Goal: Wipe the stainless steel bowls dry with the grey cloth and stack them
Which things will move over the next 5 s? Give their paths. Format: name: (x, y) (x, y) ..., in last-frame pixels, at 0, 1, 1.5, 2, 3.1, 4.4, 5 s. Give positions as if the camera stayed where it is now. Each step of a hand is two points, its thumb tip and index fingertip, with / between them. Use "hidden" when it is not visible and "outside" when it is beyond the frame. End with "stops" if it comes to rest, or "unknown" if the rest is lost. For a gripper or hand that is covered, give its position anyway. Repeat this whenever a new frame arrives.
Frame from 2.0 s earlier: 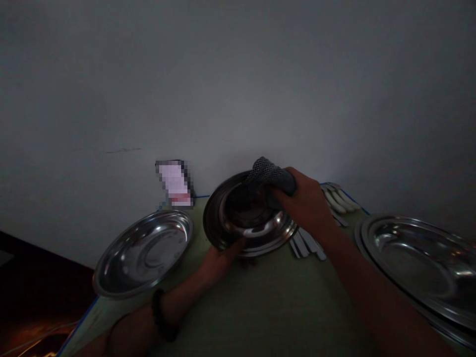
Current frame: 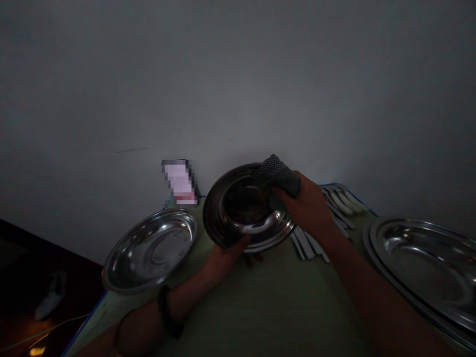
round stainless steel bowl: (250, 207) (255, 210) (258, 218) hidden (256, 215) hidden (263, 219)
left hand: (255, 235)/(258, 248) (249, 234)/(256, 247) (252, 242)/(250, 233) unknown
right hand: (275, 187)/(278, 183) (281, 187)/(280, 180) (267, 185)/(275, 183) (281, 186)/(273, 177) (276, 178)/(275, 171) (278, 185)/(284, 188) (282, 192)/(283, 191)

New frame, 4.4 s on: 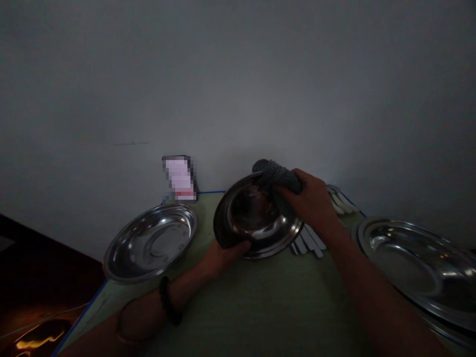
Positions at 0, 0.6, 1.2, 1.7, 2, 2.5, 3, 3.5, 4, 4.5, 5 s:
round stainless steel bowl: hidden (261, 216) (258, 213) (255, 212) (263, 215) (250, 207) (251, 210) (263, 221) (255, 210) (265, 221) (254, 208)
grey cloth: (277, 176) (279, 183) (279, 181) (277, 178) (278, 181) (275, 167) (269, 184) (282, 195) (244, 224) (284, 196) (239, 206)
right hand: (277, 184)/(282, 187) (280, 191)/(281, 190) (278, 191)/(280, 189) (274, 188)/(281, 185) (280, 193)/(281, 188) (278, 180)/(279, 162) (279, 184)/(279, 174) (253, 202)/(250, 195) (240, 236)/(234, 233) (270, 202)/(260, 196) (237, 220)/(236, 209)

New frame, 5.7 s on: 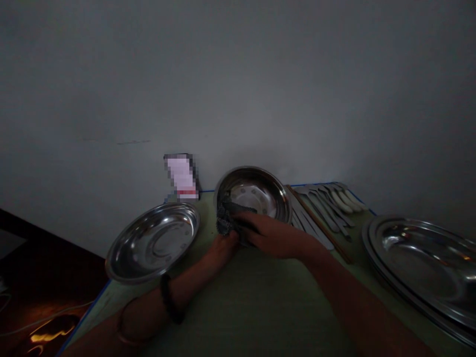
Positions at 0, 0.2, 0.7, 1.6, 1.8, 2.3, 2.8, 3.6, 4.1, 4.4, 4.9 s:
round stainless steel bowl: (256, 206) (256, 206) (263, 215) (257, 207) (250, 201) (255, 202) (255, 203) (254, 206) (259, 207) (250, 204) (254, 208)
grey cloth: (234, 219) (254, 226) (236, 214) (257, 226) (240, 222) (251, 221) (250, 222) (249, 222) (250, 224) (249, 213) (251, 209)
right hand: (241, 231)/(228, 223) (269, 227)/(261, 224) (242, 218)/(235, 204) (263, 228)/(261, 223) (251, 232)/(247, 227) (266, 226)/(261, 220) (266, 226)/(260, 221) (265, 227)/(259, 221) (264, 227)/(258, 224) (263, 216)/(261, 206) (254, 222)/(254, 213)

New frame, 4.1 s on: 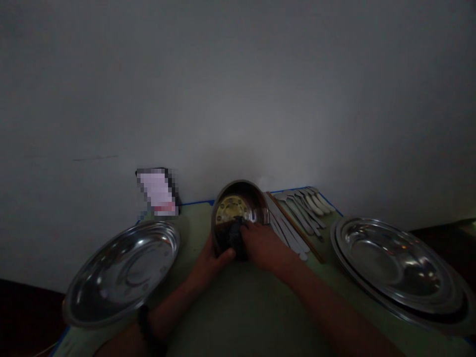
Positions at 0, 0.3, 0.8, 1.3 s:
grey cloth: (234, 236) (231, 225) stops
left hand: (234, 245)/(231, 222) (221, 238)/(226, 226) stops
right hand: (247, 238)/(241, 236) (245, 227)/(243, 217) (238, 234)/(237, 224) (239, 231)/(238, 225)

